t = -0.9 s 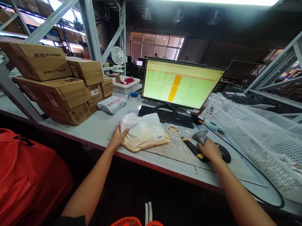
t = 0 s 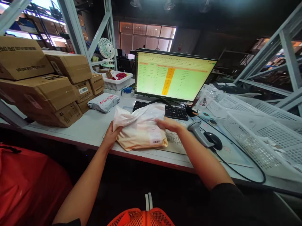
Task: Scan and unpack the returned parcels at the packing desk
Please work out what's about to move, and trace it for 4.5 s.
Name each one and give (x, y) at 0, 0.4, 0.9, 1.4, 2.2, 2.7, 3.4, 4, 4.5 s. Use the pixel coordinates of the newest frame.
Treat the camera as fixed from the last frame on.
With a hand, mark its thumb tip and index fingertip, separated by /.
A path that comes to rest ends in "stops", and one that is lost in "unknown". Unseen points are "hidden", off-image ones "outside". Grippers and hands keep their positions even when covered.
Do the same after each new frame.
translucent bag with cream garment: (141, 127) outside hidden hidden hidden hidden hidden hidden hidden
gray barcode scanner: (199, 133) (199, 133) (199, 133) (199, 133) (200, 128) (194, 159) (196, 129) (198, 133) (198, 133)
white mailer with red lettering: (104, 102) (107, 108) (112, 115) (115, 122) (148, 128) (151, 131) (146, 129) stops

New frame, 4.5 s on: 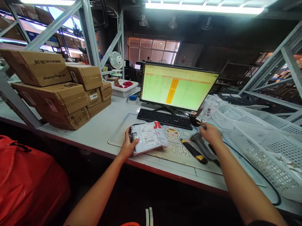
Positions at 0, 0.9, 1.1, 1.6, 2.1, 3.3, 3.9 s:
white mailer with red lettering: (148, 137) (148, 137) (148, 137) (145, 145) (140, 137) (148, 144) (145, 146)
black and yellow utility knife: (194, 151) (194, 151) (194, 151) (189, 148) (138, 123) (175, 141) (182, 147)
black computer mouse: (213, 149) (218, 149) (219, 149) (219, 154) stops
left hand: (138, 137)/(131, 127) (138, 138)/(130, 127) (137, 138)/(129, 127) (127, 153)/(140, 150) (136, 145)/(136, 141) (146, 136)/(143, 132) (144, 131)/(135, 139)
right hand: (201, 128)/(200, 124) (212, 146)/(214, 145) (214, 145)/(215, 145) (190, 153)/(190, 144) (143, 122)/(138, 122) (173, 139)/(172, 132) (143, 126)/(147, 132)

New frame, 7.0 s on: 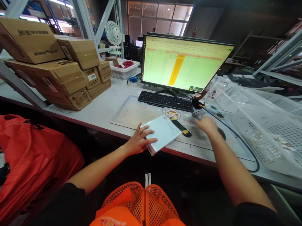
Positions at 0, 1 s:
pale blue product box: (160, 133) (149, 113)
left hand: (148, 144)/(156, 140) (145, 120)/(138, 114)

